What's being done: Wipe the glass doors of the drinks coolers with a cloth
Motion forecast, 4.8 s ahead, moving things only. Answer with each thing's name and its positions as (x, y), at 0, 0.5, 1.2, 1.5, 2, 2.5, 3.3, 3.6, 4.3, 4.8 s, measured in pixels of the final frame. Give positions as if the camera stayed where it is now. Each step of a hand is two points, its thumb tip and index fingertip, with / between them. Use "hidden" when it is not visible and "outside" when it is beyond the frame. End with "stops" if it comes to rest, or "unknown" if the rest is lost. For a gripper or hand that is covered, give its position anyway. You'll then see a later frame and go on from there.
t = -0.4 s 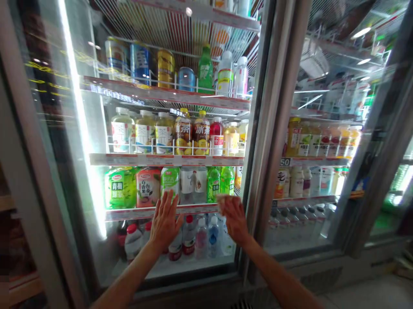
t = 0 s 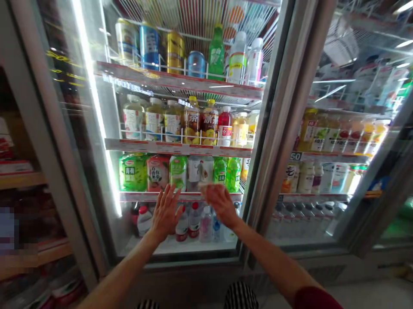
small white cloth: (208, 190) (186, 213) (144, 189) (101, 171) (106, 194) (149, 205) (203, 199) (239, 186) (243, 170) (197, 180)
left hand: (181, 205)/(181, 190) (154, 215)/(153, 199) (116, 221)/(110, 203) (87, 235)/(79, 216) (91, 233)/(84, 215) (138, 212)/(134, 194) (187, 204)/(190, 189) (191, 204)/(196, 188) (186, 197)/(186, 181) (174, 197)/(172, 181)
right hand: (218, 197)/(207, 191) (195, 216)/(183, 213) (153, 205)/(139, 197) (108, 197)/(93, 187) (116, 217)/(99, 209) (158, 213)/(146, 206) (210, 207)/(201, 201) (236, 201)/(233, 191) (230, 191)/(231, 178) (205, 191)/(198, 180)

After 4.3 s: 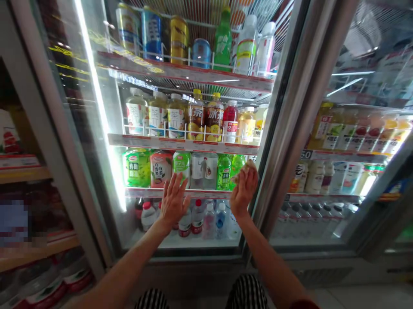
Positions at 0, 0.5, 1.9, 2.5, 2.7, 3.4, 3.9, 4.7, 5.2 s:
small white cloth: (249, 169) (200, 178) (212, 153) (199, 156) (206, 152) (123, 137) (144, 145) (110, 159) (193, 159)
left hand: (189, 196)/(189, 180) (176, 195)/(174, 179) (178, 177)/(171, 159) (206, 176)/(203, 156) (212, 169)/(213, 156) (155, 148)/(145, 132) (160, 160)/(157, 145) (136, 168)/(125, 155) (189, 172)/(195, 162)
right hand: (234, 190)/(236, 177) (208, 190)/(202, 179) (216, 169)/(212, 155) (204, 175)/(204, 159) (227, 172)/(237, 157) (230, 172)/(233, 159) stops

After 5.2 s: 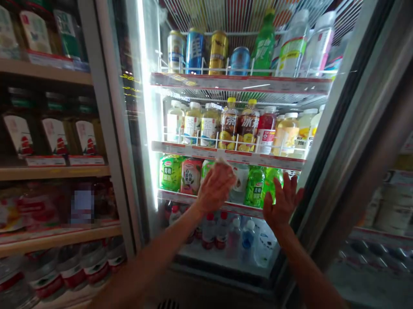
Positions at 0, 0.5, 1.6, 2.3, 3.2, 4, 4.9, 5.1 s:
small white cloth: (225, 170) (230, 172) (178, 181) (165, 153) (299, 147) (243, 134) (185, 139) (136, 123)
left hand: (220, 184)/(228, 174) (227, 189)/(238, 181) (187, 195)/(187, 182) (188, 165)/(182, 150) (293, 179)/(309, 169) (248, 156)/(260, 140) (184, 154)/(188, 141) (164, 132)/(156, 114)
right hand: (267, 192)/(274, 178) (262, 198)/(269, 184) (245, 204)/(242, 190) (265, 199)/(268, 184) (321, 216)/(340, 196) (289, 179)/(300, 161) (248, 171)/(246, 155) (257, 168)/(259, 152)

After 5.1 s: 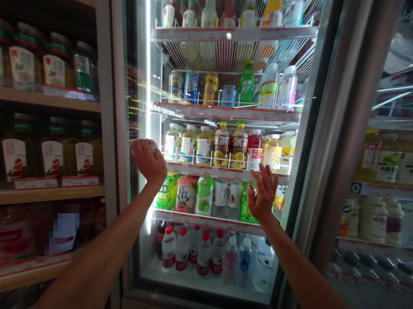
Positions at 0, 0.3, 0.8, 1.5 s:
small white cloth: (142, 147) (195, 137) (262, 132) (284, 175)
left hand: (166, 154)/(160, 139) (208, 152)/(208, 137) (267, 154)/(274, 139) (279, 199)/(294, 192)
right hand: (249, 185)/(249, 171) (261, 185)/(264, 169) (299, 190)/(311, 173) (315, 198)/(329, 180)

